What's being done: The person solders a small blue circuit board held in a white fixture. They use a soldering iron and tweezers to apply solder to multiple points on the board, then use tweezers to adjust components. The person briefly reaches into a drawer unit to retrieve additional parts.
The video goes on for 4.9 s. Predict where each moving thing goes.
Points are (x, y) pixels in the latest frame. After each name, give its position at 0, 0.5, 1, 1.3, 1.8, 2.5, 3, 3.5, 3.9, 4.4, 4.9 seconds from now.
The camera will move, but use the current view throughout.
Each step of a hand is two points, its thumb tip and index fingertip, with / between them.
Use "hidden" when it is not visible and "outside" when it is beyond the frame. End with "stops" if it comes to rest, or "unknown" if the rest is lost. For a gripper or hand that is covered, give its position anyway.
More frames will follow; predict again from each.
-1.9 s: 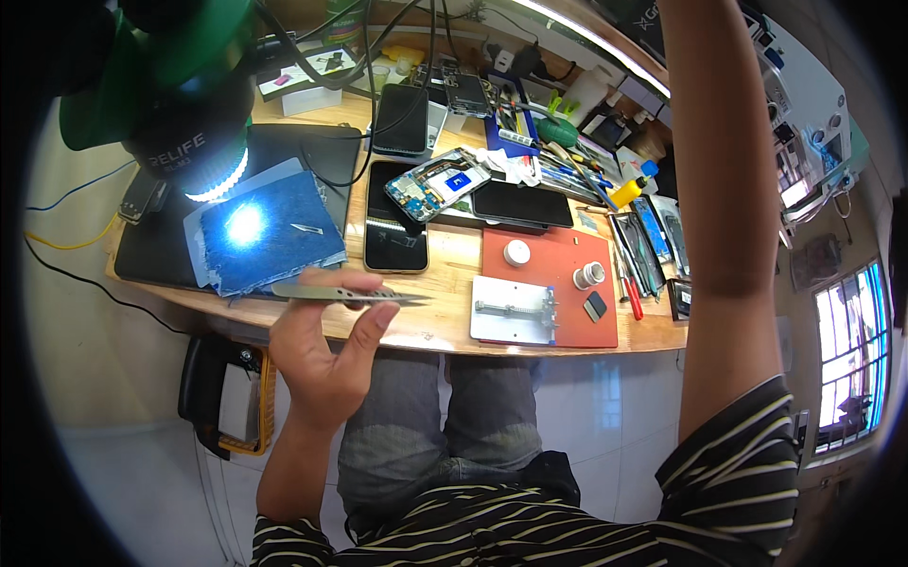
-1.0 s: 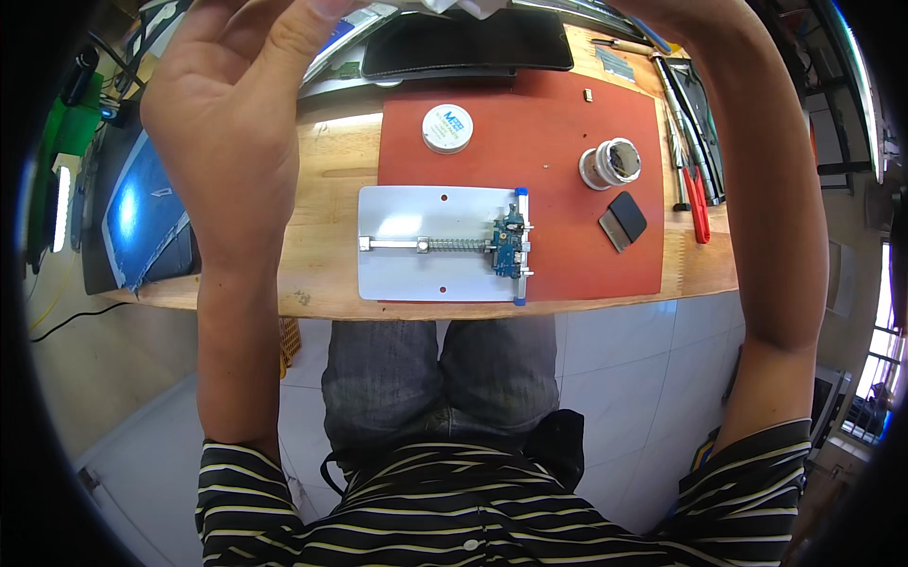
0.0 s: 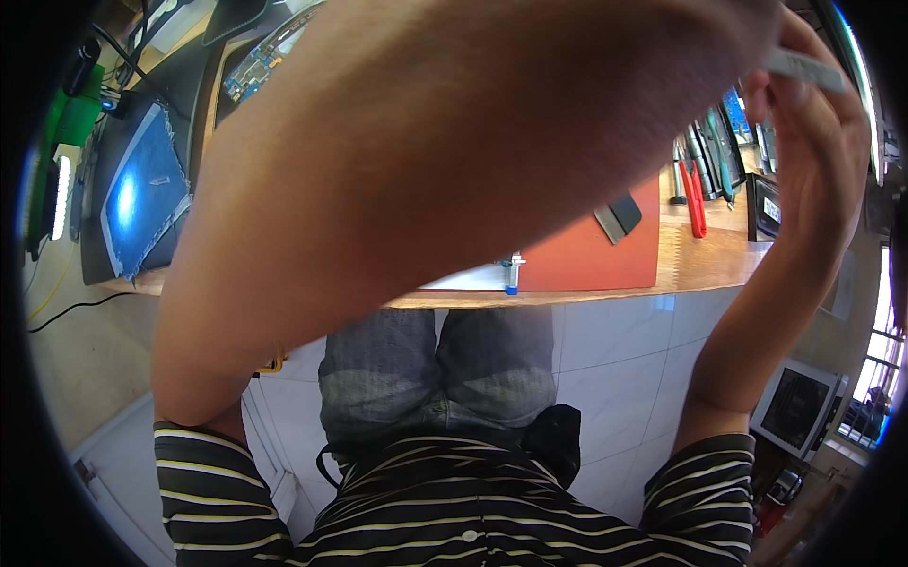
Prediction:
perforated metal tweezers: (797, 67) (703, 204) (679, 237) (663, 243) (638, 247) (636, 244) (639, 238) (641, 228) (644, 260) (658, 220) (649, 220)
white fixture with blue circuit board: (475, 278) (475, 278) (439, 234) (433, 243) (429, 241) (429, 240) (429, 240) (429, 240) (431, 239) (433, 235) (475, 240)
crumpled white wiping cloth: (585, 41) (632, 62) stops
left hand: (572, 101)/(556, 35) (552, 220)/(541, 80) (408, 306)/(370, 165) (405, 304)/(336, 157) (405, 305)/(327, 155) (403, 305)/(328, 158) (401, 304)/(329, 157) (402, 304)/(326, 157) (403, 302)/(336, 158) (433, 288)/(414, 165) (479, 278)/(493, 180)
right hand: (779, 58)/(750, 17) (728, 188)/(707, 169) (622, 241)/(635, 219) (606, 250)/(626, 219) (573, 261)/(591, 225) (567, 256)/(582, 220) (562, 251)/(574, 217) (556, 247)/(567, 224) (562, 262)/(572, 231) (587, 241)/(598, 201) (572, 242)/(576, 206)

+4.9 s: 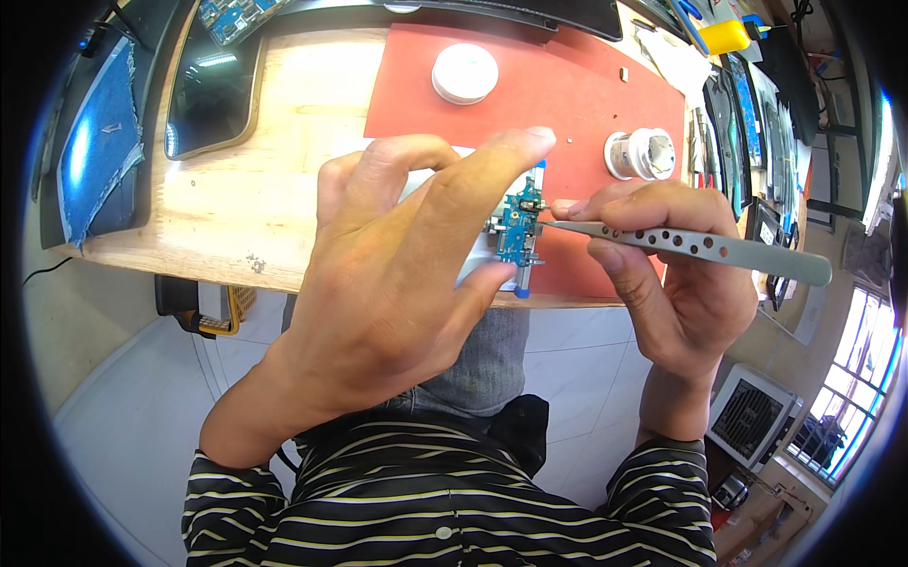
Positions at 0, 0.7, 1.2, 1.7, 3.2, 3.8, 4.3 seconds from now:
perforated metal tweezers: (690, 244) (687, 250) (679, 280) (680, 263) (741, 251) (695, 258) (685, 253)
white fixture with blue circuit board: (485, 231) (494, 229) (502, 234) (506, 235) (473, 227) (451, 221) (453, 224)
left hand: (478, 273)/(524, 164) (485, 272)/(523, 167) (484, 271)/(524, 180) (486, 273)/(527, 177) (453, 267)/(488, 182) (466, 270)/(497, 159) (475, 271)/(505, 164)
right hand: (596, 249)/(614, 211) (584, 252)/(605, 217) (578, 259)/(593, 230) (578, 261)/(589, 231) (695, 255)/(695, 247) (616, 261)/(644, 215) (588, 260)/(617, 217)

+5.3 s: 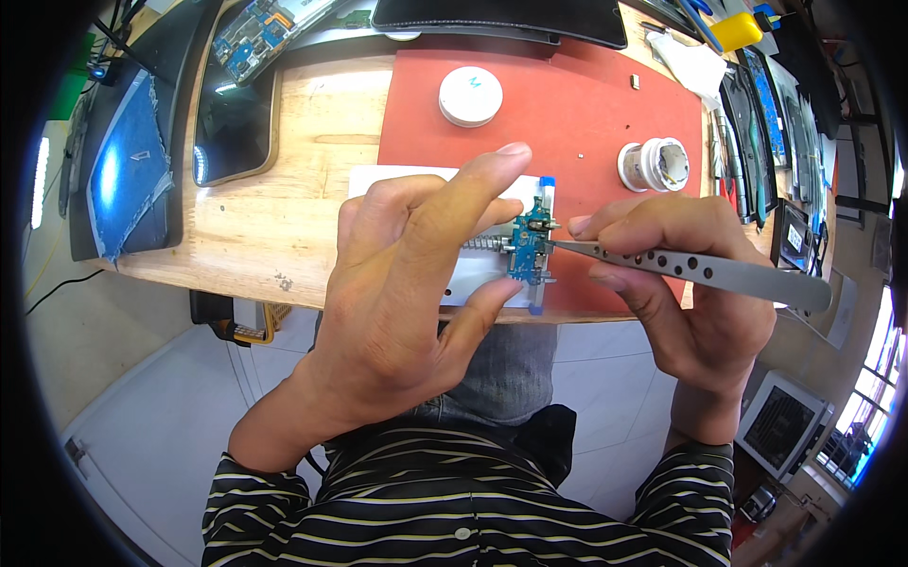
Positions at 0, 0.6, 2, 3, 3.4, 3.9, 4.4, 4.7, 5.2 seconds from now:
perforated metal tweezers: (695, 268) (692, 271) (675, 310) (688, 273) (685, 306) (721, 270) (803, 285) (748, 307) (656, 345)
white fixture with blue circuit board: (468, 245) (475, 238) (503, 243) (497, 240) (494, 240) (492, 238) (453, 236) (448, 241) (476, 289)
left hand: (495, 283)/(513, 190) (494, 283)/(513, 188) (497, 285)/(517, 183) (503, 283)/(519, 189) (497, 284)/(518, 202) (495, 284)/(515, 207) (442, 328)/(422, 120) (408, 302)/(374, 105) (444, 364)/(289, 222)
right hand: (598, 274)/(617, 234) (596, 276)/(616, 238) (594, 290)/(605, 261) (605, 281)/(606, 238) (599, 301)/(603, 252) (607, 285)/(625, 250) (807, 280)/(782, 283) (747, 289)/(717, 312) (615, 346)/(600, 303)

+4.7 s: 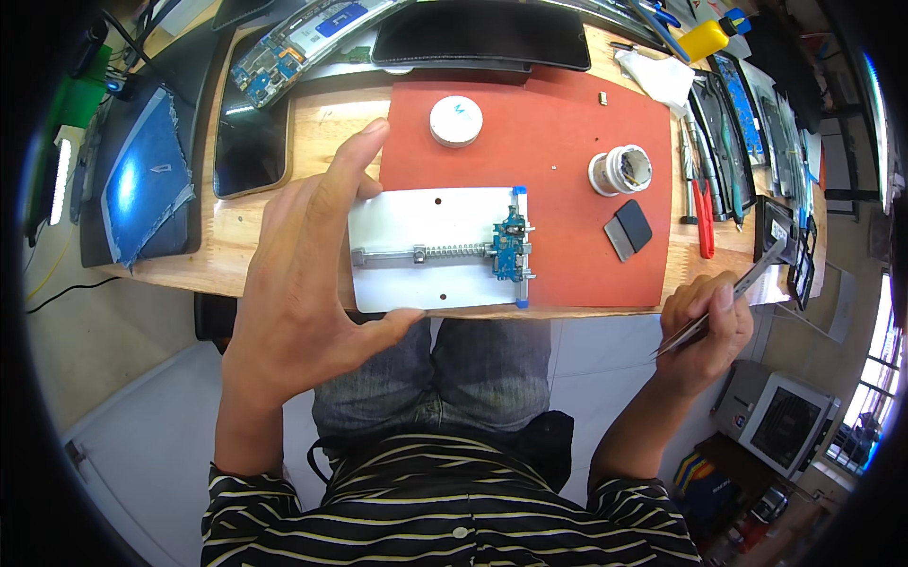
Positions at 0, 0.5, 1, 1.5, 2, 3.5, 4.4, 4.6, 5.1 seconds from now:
perforated metal tweezers: (726, 301) (632, 338) (635, 354) (631, 351) (629, 351) (594, 378) (662, 457) (638, 426) (633, 212)
white fixture with blue circuit board: (440, 251) (464, 291) (459, 307) (460, 298) (458, 299) (121, 217) (121, 226) stops
left hand: (406, 308)/(375, 136) (439, 360)/(313, 222) (439, 380)/(288, 231) (433, 365)/(327, 251) (432, 367)/(344, 247) (136, 249)/(92, 213) (321, 354)/(315, 330) (361, 369)/(316, 315) (360, 329)/(314, 298)
right hand: (724, 283)/(696, 309) (592, 339)/(577, 301) (596, 352)/(580, 317) (592, 347)/(578, 311) (589, 351)/(577, 311) (573, 379)/(560, 389) (630, 462)/(607, 453) (601, 424)/(595, 430) (565, 227)/(592, 271)

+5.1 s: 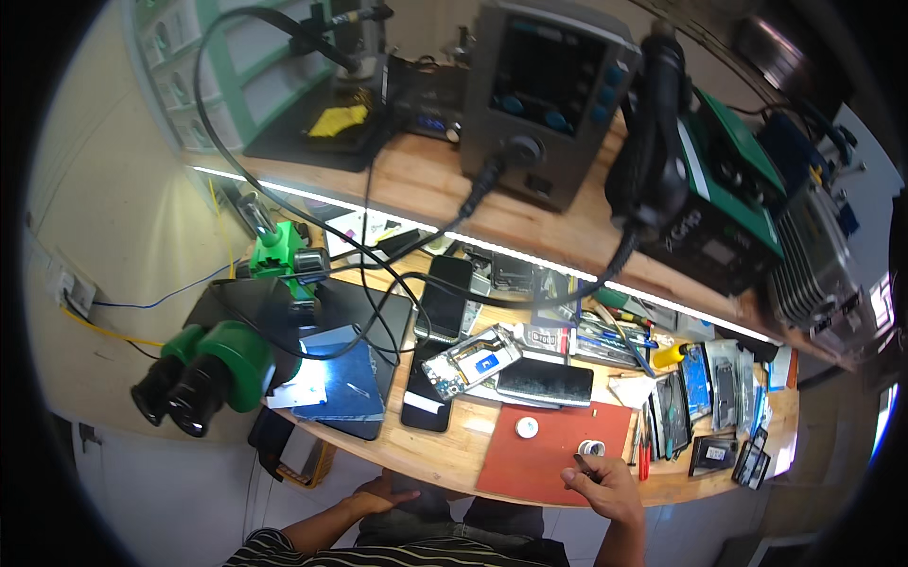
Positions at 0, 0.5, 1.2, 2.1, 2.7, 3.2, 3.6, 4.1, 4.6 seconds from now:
perforated metal tweezers: (586, 469) (641, 450) (457, 509) (506, 522) (500, 505) (506, 512) (504, 513) (508, 507) (492, 508)
left hand: (421, 496)/(383, 466) (265, 486)/(267, 492) outside outside outside outside outside outside outside
right hand: (559, 474)/(567, 488) (597, 475)/(596, 451) (388, 508)/(448, 478) (452, 532)/(521, 480) (447, 513)/(513, 475) (455, 523)/(520, 485) (456, 523)/(518, 469) (455, 520)/(513, 483) (444, 512)/(493, 481)

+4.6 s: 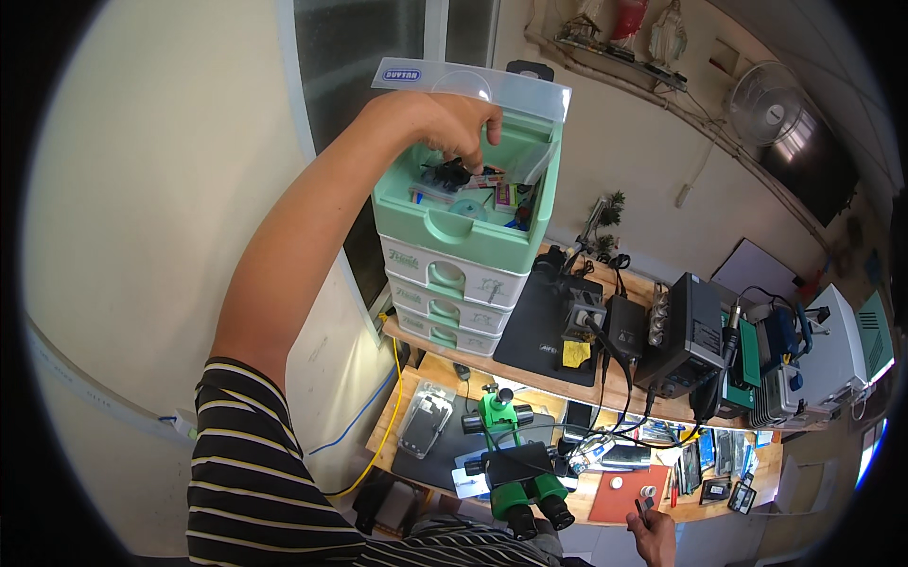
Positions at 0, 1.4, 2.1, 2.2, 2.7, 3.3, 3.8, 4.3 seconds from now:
perforated metal tweezers: (641, 513) (644, 518) (645, 526) (645, 528) (642, 537) (632, 532) (627, 488) (602, 509)
translucent lid of green drawer unit: (472, 85) (472, 85) (480, 78) (478, 79) (526, 202) hidden hidden hidden
left hand: (480, 169)/(488, 143) (466, 134)/(461, 130) (453, 105)/(456, 97) (457, 111)/(455, 102) (484, 280)/(474, 222) outside/(404, 548) (428, 562)/(426, 555) (459, 520)/(441, 504)
right hand: (629, 518)/(634, 505) (632, 523)/(638, 510) (631, 530)/(640, 510) (630, 531)/(639, 516) (633, 538)/(640, 552) (628, 535)/(630, 540) (620, 495)/(627, 498) (593, 516)/(598, 513)

